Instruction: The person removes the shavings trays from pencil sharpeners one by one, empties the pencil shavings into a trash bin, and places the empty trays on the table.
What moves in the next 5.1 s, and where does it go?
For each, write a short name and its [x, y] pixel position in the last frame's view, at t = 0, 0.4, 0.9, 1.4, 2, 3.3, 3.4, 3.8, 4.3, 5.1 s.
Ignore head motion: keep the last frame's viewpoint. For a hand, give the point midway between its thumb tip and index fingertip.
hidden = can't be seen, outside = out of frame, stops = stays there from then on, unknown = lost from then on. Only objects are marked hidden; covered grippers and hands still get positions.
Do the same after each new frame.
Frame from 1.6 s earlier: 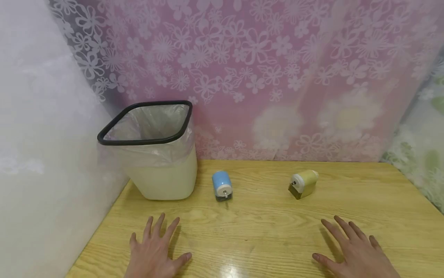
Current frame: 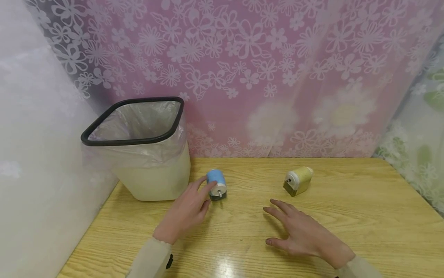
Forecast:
blue pencil sharpener: [216, 184] [216, 184] [217, 184] [217, 189] [217, 189] [223, 199] [225, 202] [228, 207] [234, 213] [236, 217]
translucent gray shavings tray: [219, 197] [219, 197] [222, 197] [224, 198] [225, 198] [233, 209] [235, 211] [239, 215] [248, 217] [251, 220]
left hand: [218, 191] [221, 185] [226, 185] [224, 185] [229, 187] [234, 200] [235, 202] [238, 208] [242, 215] [244, 219]
right hand: [269, 223] [267, 223] [267, 223] [267, 223] [266, 221] [264, 217] [263, 216] [260, 214] [255, 216] [253, 219]

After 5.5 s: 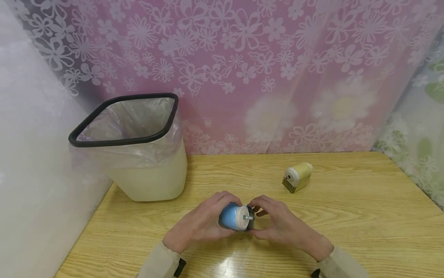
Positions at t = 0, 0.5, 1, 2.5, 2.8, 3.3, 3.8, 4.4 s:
blue pencil sharpener: [234, 217] [235, 215] [234, 216] [229, 215] [229, 215] [227, 215] stops
left hand: [243, 219] [245, 217] [245, 218] [241, 216] [240, 216] [239, 216] [238, 215] [236, 213]

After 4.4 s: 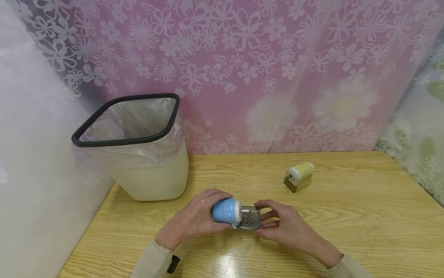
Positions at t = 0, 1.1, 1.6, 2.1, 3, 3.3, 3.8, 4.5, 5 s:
translucent gray shavings tray: [250, 217] [266, 208] [266, 208] [267, 208] [267, 205] [268, 205] [267, 206] [270, 203] [266, 192]
left hand: [237, 212] [231, 211] [231, 211] [231, 212] [218, 188] [209, 177] [169, 148] [141, 142] [140, 142]
right hand: [259, 219] [276, 210] [276, 210] [278, 209] [277, 207] [278, 207] [279, 207] [281, 205] [278, 193]

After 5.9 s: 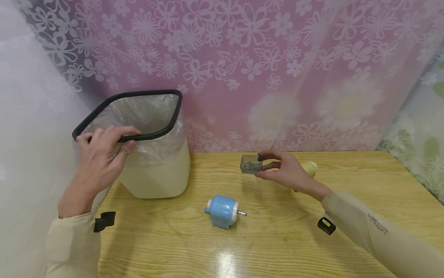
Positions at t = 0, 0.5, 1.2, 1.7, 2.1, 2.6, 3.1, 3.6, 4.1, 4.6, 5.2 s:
translucent gray shavings tray: [251, 164] [243, 146] [211, 115] [197, 101] [183, 96] [166, 93] [158, 94] [156, 96] [154, 98] [150, 99] [147, 99]
right hand: [262, 165] [254, 147] [224, 115] [209, 103] [195, 99] [176, 94] [167, 94] [165, 95] [164, 97] [160, 96] [157, 101]

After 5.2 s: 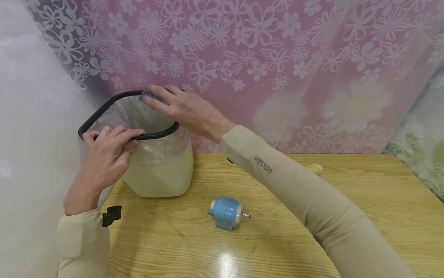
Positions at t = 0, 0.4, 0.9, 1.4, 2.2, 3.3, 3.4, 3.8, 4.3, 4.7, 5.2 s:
translucent gray shavings tray: [152, 99] [150, 100] [149, 101] [156, 99] [167, 98] [186, 100] [189, 101] [205, 107] [223, 115] [237, 120] [251, 128]
left hand: [147, 137] [147, 137] [147, 137] [148, 137] [150, 139] [154, 146] [156, 148] [164, 152] [176, 158] [182, 164] [194, 174]
right hand: [163, 100] [160, 105] [162, 107] [168, 98] [176, 99] [198, 102] [201, 103] [217, 109] [235, 119] [250, 122] [264, 131]

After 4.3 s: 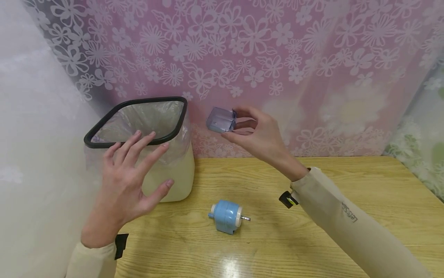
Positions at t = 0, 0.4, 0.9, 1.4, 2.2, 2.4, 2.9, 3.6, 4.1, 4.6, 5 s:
translucent gray shavings tray: [221, 120] [234, 124] [248, 132] [258, 140] [265, 159] [264, 164] [263, 182] [264, 200] [263, 212] [258, 223] [253, 227]
left hand: [176, 162] [181, 167] [193, 177] [214, 194] [229, 211] [233, 215] [238, 221] [239, 226] [238, 223] stops
right hand: [232, 123] [247, 127] [260, 135] [269, 143] [275, 163] [275, 167] [274, 184] [274, 200] [272, 212] [267, 223] [262, 229]

